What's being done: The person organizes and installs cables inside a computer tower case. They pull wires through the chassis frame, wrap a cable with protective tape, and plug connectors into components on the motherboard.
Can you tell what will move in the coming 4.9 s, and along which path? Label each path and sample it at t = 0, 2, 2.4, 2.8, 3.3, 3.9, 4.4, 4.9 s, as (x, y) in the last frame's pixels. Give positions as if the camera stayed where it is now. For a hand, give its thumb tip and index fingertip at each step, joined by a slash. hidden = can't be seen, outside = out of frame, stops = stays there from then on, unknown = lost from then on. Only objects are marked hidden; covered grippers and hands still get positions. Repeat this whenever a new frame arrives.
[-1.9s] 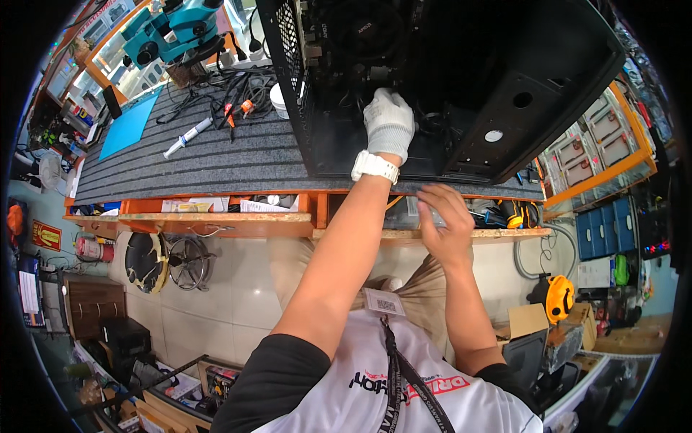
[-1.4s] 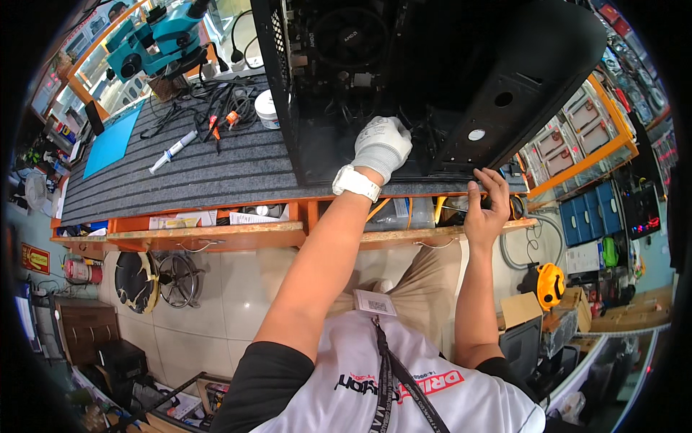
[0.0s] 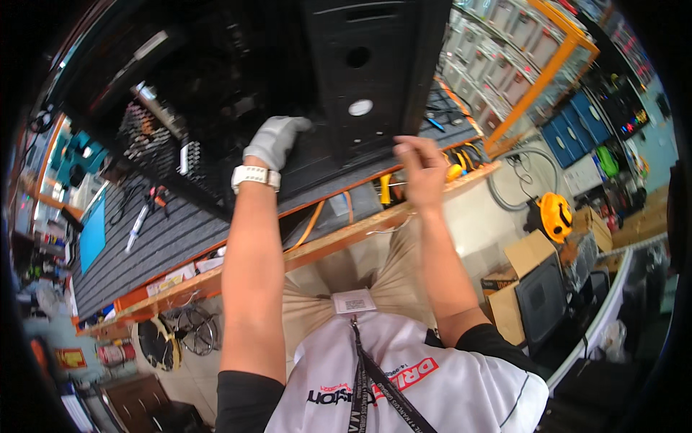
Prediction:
blue-handled brush: (435, 122) (314, 147) (316, 147) (310, 153) (328, 137) (321, 153) (324, 142) (323, 152)
left hand: (308, 123)/(309, 130) (302, 144)/(297, 138) (299, 142)/(294, 137) (296, 136)/(290, 134) (295, 135)/(289, 132) (296, 135)/(290, 134) (295, 136)/(289, 134) (286, 149)/(280, 138)
right hand: (402, 148)/(403, 139) (326, 182)/(320, 151) (317, 197)/(306, 166) (321, 191)/(313, 160) (327, 184)/(322, 150) (327, 191)/(326, 160) (333, 184)/(330, 153) (323, 196)/(322, 173)

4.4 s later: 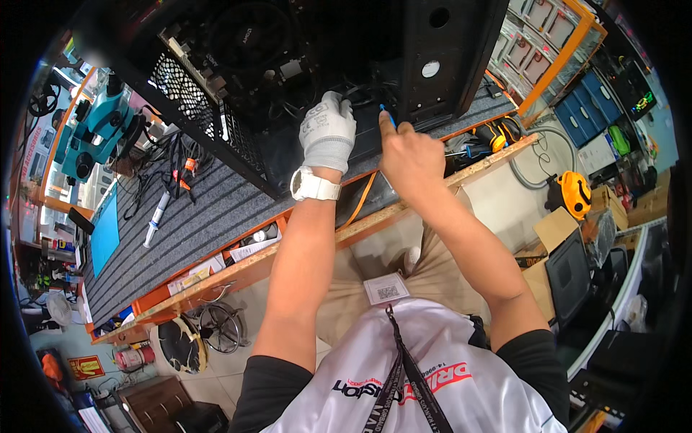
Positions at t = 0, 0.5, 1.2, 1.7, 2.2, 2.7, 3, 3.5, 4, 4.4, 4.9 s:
blue-handled brush: (382, 108) (380, 121) (282, 157) (290, 134) (347, 134) (522, 119) (480, 97) stops
orange SATA cable: (362, 201) (362, 201) (362, 201) (362, 201) (362, 201) (362, 201) (362, 201) (388, 211) (438, 205) (412, 260) (412, 259)
left hand: (347, 104)/(337, 104) (349, 112)/(339, 101) (262, 287)/(270, 279) (260, 277)/(269, 272) (255, 264)/(263, 251) (346, 218)/(348, 210) (383, 234)/(374, 212) (396, 262)/(381, 237) (397, 246)/(389, 228) (385, 306)/(373, 297) (370, 291)/(364, 290)
right hand: (397, 152)/(392, 119) (386, 165)/(381, 142) (311, 167)/(297, 160) (310, 154)/(303, 151) (366, 161)/(360, 158) (532, 127)/(529, 117) (490, 111)/(491, 106) (404, 189)/(404, 188) (479, 194)/(482, 186) (424, 246)/(433, 239) (441, 249)/(443, 251)

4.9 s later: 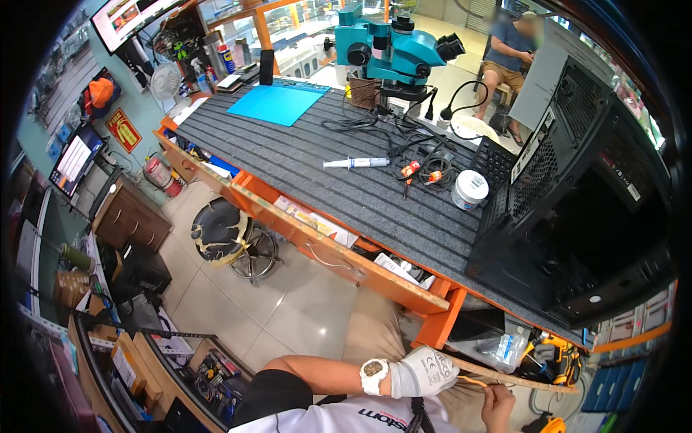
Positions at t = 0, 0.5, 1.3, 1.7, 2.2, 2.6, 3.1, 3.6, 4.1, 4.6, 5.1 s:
orange SATA cable: (472, 381) (484, 346) (565, 368) (560, 395) (530, 401) (555, 410) (588, 406) (603, 377) (646, 320) (657, 297) (660, 296)
black SATA cable: (381, 136) (381, 136) (391, 205) (398, 278) (560, 408) (573, 400) (595, 401) (605, 370) (655, 322) hidden hidden
left hand: (448, 378)/(445, 375) (459, 350)/(455, 343) (406, 106)/(405, 100) (445, 308)/(429, 290) (569, 403)/(567, 402) (574, 400)/(572, 400) (593, 395)/(592, 393) (601, 374)/(600, 366) (576, 386)/(576, 373) (577, 390)/(577, 379) (578, 390)/(577, 381)
right hand: (487, 390)/(485, 392) (502, 361)/(503, 362) (556, 417)/(559, 413) outside/(549, 431) (529, 417)/(532, 412) (557, 429)/(560, 416) (602, 399)/(599, 395) (617, 374)/(609, 373) (652, 320)/(648, 319) (660, 292)/(662, 288) (662, 294)/(663, 288)

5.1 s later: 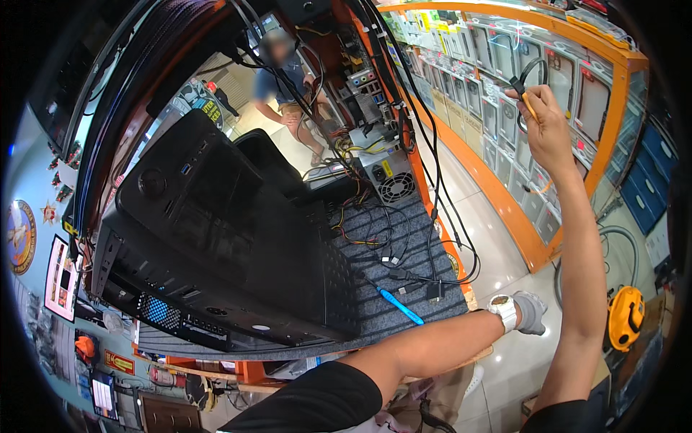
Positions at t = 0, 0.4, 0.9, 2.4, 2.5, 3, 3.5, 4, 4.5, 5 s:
orange SATA cable: (531, 108) (545, 139) (603, 189) hidden hidden hidden hidden outside outside outside
black SATA cable: (533, 70) (533, 92) (577, 143) hidden hidden hidden hidden hidden hidden hidden
left hand: (542, 330)/(538, 314) (537, 327)/(531, 312) (552, 338)/(555, 318) (354, 404)/(350, 381) (354, 401)/(350, 379) (351, 406)/(345, 383) (278, 373)/(262, 338) (294, 348)/(281, 344) stops
right hand: (525, 104)/(517, 94) (539, 135)/(534, 121) (575, 175)/(567, 160) unknown

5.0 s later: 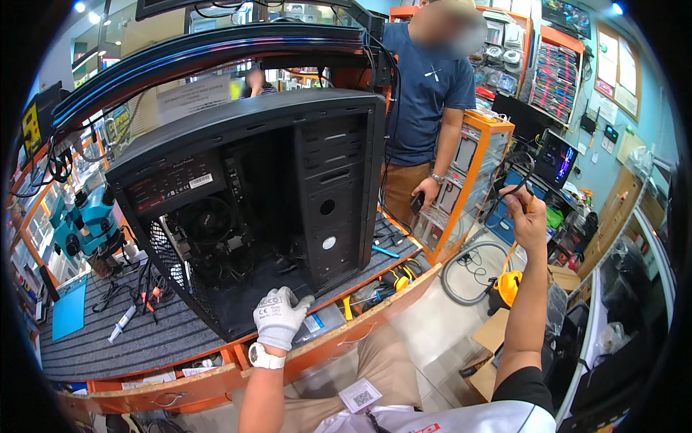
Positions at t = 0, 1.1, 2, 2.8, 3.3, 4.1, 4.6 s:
black SATA cable: (519, 182) (518, 185) (532, 178) stops
right hand: (509, 196)/(504, 194) (511, 200)/(506, 197) (521, 188)/(516, 188) stops

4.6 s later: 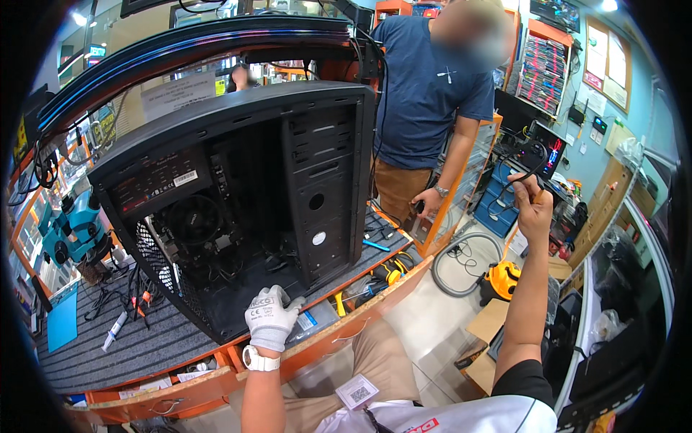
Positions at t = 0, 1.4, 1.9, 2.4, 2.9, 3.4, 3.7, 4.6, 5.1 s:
orange SATA cable: (510, 236) (506, 229) (472, 292) (424, 356) (371, 408) (333, 392) (159, 364) (151, 330) (151, 330)
black SATA cable: (527, 173) (517, 182) (456, 168) (430, 257) (339, 408) (280, 429) (101, 388) (126, 360) (127, 342)
left hand: (302, 303)/(285, 302) (273, 403)/(265, 395) (277, 411)/(280, 414) outside (330, 409)/(319, 388) outside (113, 407)/(121, 403) (120, 360)/(117, 357) (118, 338)/(109, 338)
right hand: (518, 183)/(512, 180) (511, 191)/(506, 192) (455, 176)/(451, 175) (442, 244)/(437, 239) (368, 408)/(353, 402) (315, 417)/(302, 408) (104, 349)/(110, 340) (185, 376)/(181, 367) (358, 364)/(368, 364)

